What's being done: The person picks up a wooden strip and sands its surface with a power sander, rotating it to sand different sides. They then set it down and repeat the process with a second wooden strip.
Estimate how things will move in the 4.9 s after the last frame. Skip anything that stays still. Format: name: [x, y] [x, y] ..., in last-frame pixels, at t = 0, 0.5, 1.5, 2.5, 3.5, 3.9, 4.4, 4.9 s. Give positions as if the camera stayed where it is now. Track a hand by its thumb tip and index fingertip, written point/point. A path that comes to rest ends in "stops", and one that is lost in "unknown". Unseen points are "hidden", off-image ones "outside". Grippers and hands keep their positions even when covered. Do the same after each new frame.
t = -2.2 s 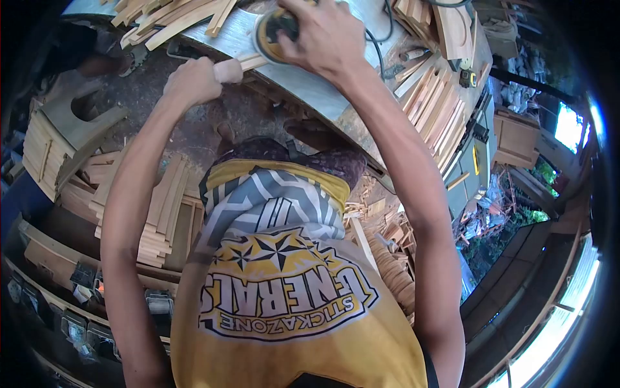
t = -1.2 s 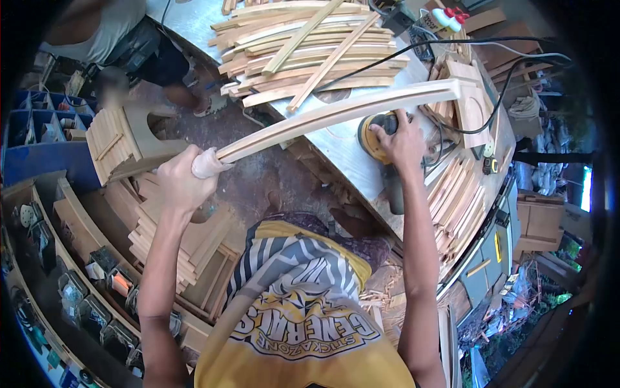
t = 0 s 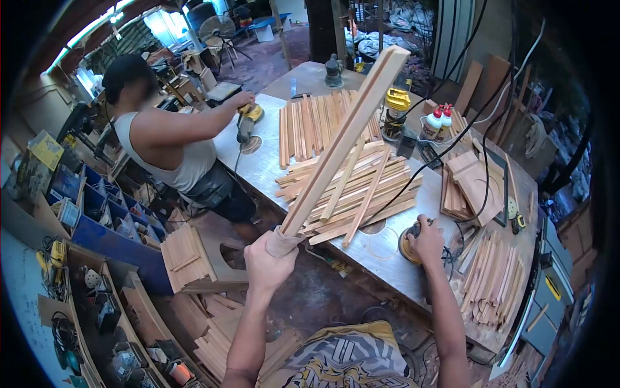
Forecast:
curved grooved wooden strip: [336, 147] [349, 130] [364, 159] [420, 214] [404, 247] [398, 254] [390, 262] [383, 263]
yellow and black orbital sander: [417, 242] [420, 238] [421, 232] [422, 235] [440, 224] [422, 232] [409, 243] [400, 245]
left hand: [296, 239]/[287, 236] [316, 222]/[301, 224] [333, 249]/[326, 244] [389, 292]/[385, 287] [358, 288]/[353, 284] [359, 282]/[355, 280] stops
right hand: [411, 234]/[420, 218] [413, 232]/[421, 216] [407, 219]/[413, 203] [410, 229]/[419, 206] [441, 224]/[440, 198] [423, 235]/[418, 212] [409, 247]/[404, 228] [402, 251]/[395, 234]

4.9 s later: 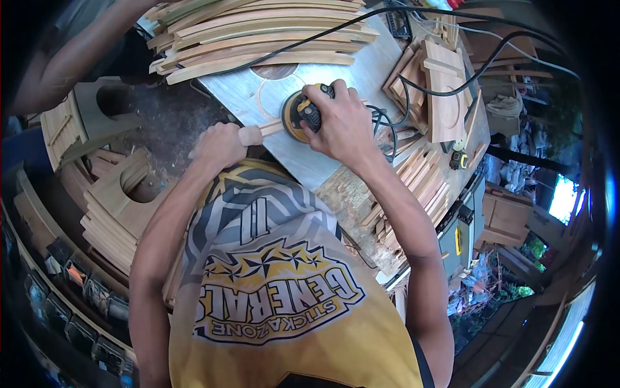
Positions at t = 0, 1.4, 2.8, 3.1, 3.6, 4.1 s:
curved grooved wooden strip: [277, 126] [287, 118] [271, 123] [169, 138] outside outside
yellow and black orbital sander: [309, 113] [314, 105] [348, 102] [372, 104] [354, 95] [358, 97]
left hand: [236, 141]/[234, 138] [231, 142]/[228, 137] [214, 146]/[206, 142] [120, 179]/[109, 183] [86, 91]/[70, 102] [83, 84]/[53, 111]
right hand: [309, 123]/[306, 92] [317, 105]/[319, 76] [344, 104]/[350, 78] [363, 103]/[378, 75] [333, 91]/[356, 66] [345, 91]/[366, 67]

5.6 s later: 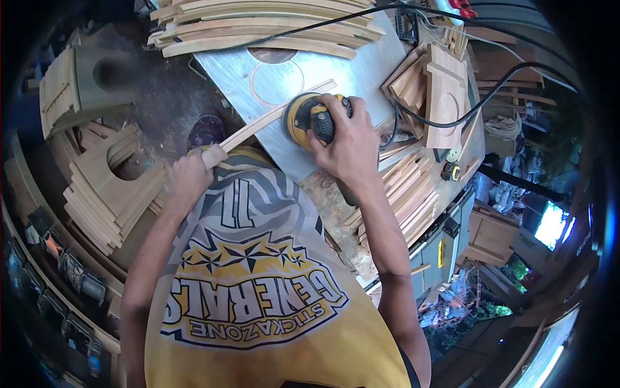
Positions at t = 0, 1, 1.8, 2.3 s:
curved grooved wooden strip: [266, 119] [263, 119] [260, 118] [264, 93]
yellow and black orbital sander: [317, 121] [309, 114] [304, 114] [351, 96]
left hand: [205, 162]/[199, 155] [210, 169]/[206, 160] [212, 166]/[208, 159] [192, 161]/[182, 158]
right hand: [315, 132]/[324, 97] [308, 129]/[315, 96] [303, 132]/[305, 100] [350, 102]/[366, 73]

